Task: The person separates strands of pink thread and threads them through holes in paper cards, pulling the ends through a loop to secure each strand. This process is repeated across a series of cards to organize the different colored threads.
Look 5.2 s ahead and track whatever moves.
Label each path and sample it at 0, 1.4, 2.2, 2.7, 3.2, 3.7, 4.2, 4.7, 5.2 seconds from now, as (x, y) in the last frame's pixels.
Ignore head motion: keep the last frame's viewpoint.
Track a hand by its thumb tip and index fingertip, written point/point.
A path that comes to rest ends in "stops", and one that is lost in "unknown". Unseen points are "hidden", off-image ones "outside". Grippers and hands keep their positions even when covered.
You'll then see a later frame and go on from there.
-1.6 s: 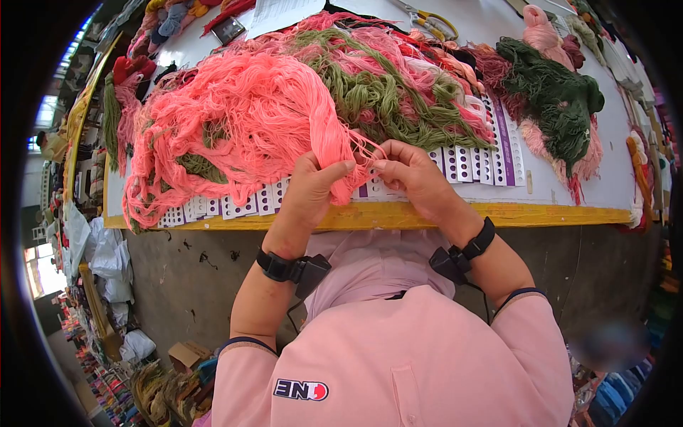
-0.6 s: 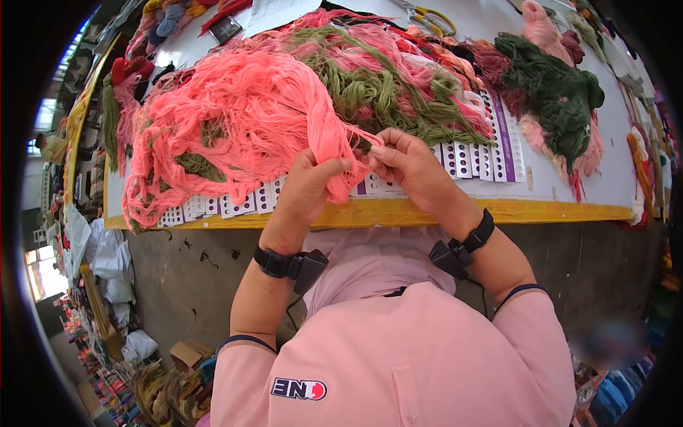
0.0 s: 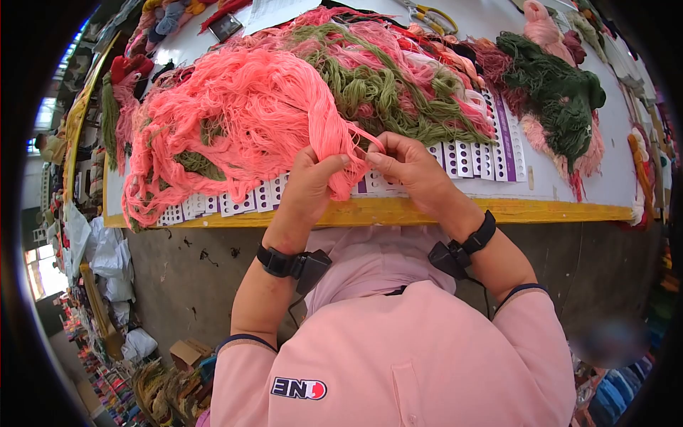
large coral-pink thread skein: (251, 111) (256, 111) (255, 112) (254, 112) (221, 121) (198, 137) (241, 125) (245, 127) (212, 120)
thin bunch of pink strands: hidden hidden hidden hidden (362, 128) (541, 125) (508, 130) (508, 129) (529, 132)
left hand: (347, 156)/(351, 139) (357, 160)/(360, 142) (351, 151)/(354, 138) (355, 155)/(358, 140) (161, 127)/(178, 94) (91, 147)/(93, 154) (371, 149)/(377, 156) (384, 162)/(384, 161) (397, 162)/(392, 139)
right hand: (368, 158)/(372, 160) (367, 149)/(366, 153) (363, 157)/(366, 161) (370, 154)/(374, 159) (423, 146)/(418, 150) (636, 160)/(636, 165) (406, 152)/(409, 149) (398, 157)/(398, 153) (396, 155)/(401, 148)

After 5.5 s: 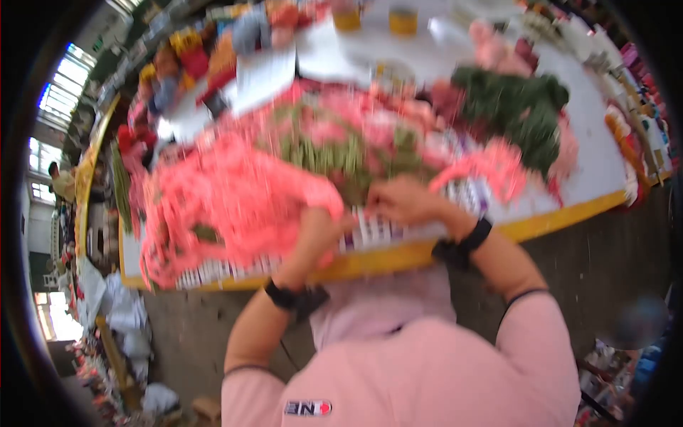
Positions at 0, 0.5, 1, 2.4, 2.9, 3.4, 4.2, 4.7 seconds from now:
large coral-pink thread skein: (235, 203) (243, 202) (244, 201) (232, 204) (242, 204) (244, 210) (224, 208) (213, 185)
thin bunch of pink strands: (480, 165) (464, 173) (462, 174) (311, 212) (346, 220) (358, 221) (323, 236) (323, 236)
left hand: (354, 217)/(337, 224) (351, 216)/(351, 217) (348, 213)/(345, 221) (208, 196)/(210, 185) (339, 211)/(346, 209) (345, 215)/(348, 217) (295, 179)/(306, 187) (300, 111)/(313, 112)
right hand: (373, 213)/(374, 205) (372, 213)/(376, 205) (374, 217)/(379, 207) (383, 208)/(383, 204) (366, 219)/(366, 210) (370, 215)/(367, 205) (373, 197)/(359, 180) (376, 195)/(358, 177)

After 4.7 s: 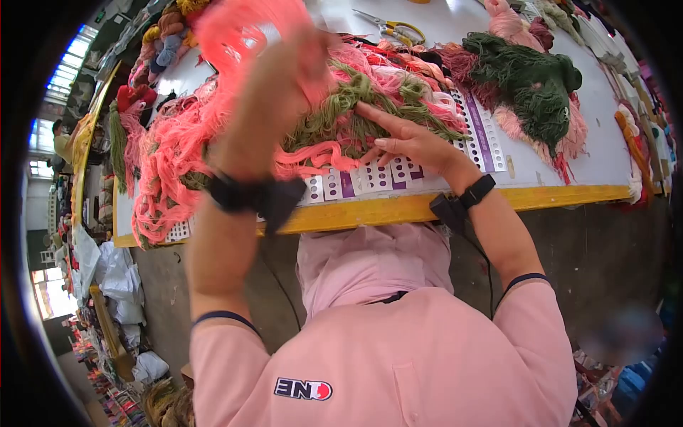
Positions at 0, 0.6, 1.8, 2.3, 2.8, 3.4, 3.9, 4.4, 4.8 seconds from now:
large coral-pink thread skein: (208, 112) (246, 121) (251, 124) stops
left hand: (307, 41)/(321, 45) (340, 138)/(350, 132) (349, 151)/(349, 140) (352, 154)/(354, 143) (351, 155)/(354, 144) (351, 154)/(355, 140) (353, 153)/(356, 138) (339, 146)/(345, 137) (346, 157)/(348, 141)
right hand: (380, 139)/(361, 122) (363, 151)/(363, 158) (366, 157)/(364, 162) (372, 150)/(367, 157) (374, 147)/(369, 153) (368, 145)/(368, 149) (362, 147)/(361, 148) (357, 164)/(357, 166) (360, 162)/(360, 162)

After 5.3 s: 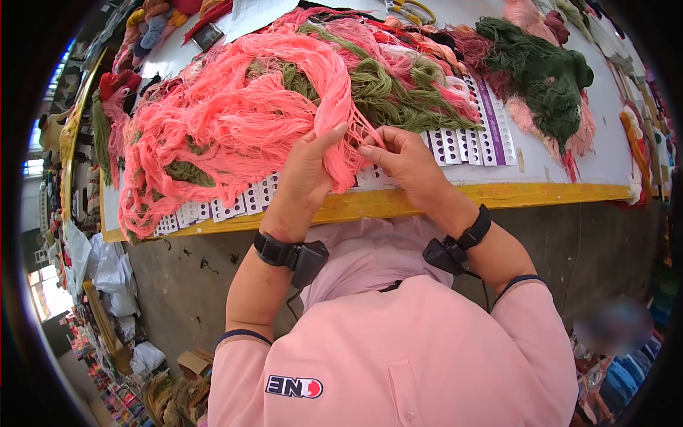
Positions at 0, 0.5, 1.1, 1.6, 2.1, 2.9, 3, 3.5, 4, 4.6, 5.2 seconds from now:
large coral-pink thread skein: (245, 110) (245, 111) (244, 113) (246, 112) (245, 113) (244, 113) (244, 113) (226, 115) (195, 132) (194, 145) (226, 126)
thin bunch of pink strands: hidden hidden hidden hidden hidden hidden hidden (367, 116) (508, 119) (580, 175) (527, 131)
left hand: (345, 131)/(348, 117) (350, 138)/(349, 120) (355, 142)/(353, 125) (353, 141)/(352, 125) (352, 136)/(353, 126) (359, 149)/(352, 120) (361, 151)/(355, 121) (187, 141)/(201, 132) (101, 180)/(99, 178) (104, 118)/(99, 114) (380, 152)/(384, 150)
right hand: (362, 151)/(362, 153) (369, 150)/(369, 154) (373, 144)/(367, 151) (378, 140)/(369, 150) (366, 148)/(366, 151) (369, 153)/(370, 155) (371, 152)/(372, 156) (441, 130)/(430, 130) (621, 158)/(624, 158) (640, 130)/(630, 130) (399, 146)/(403, 144)

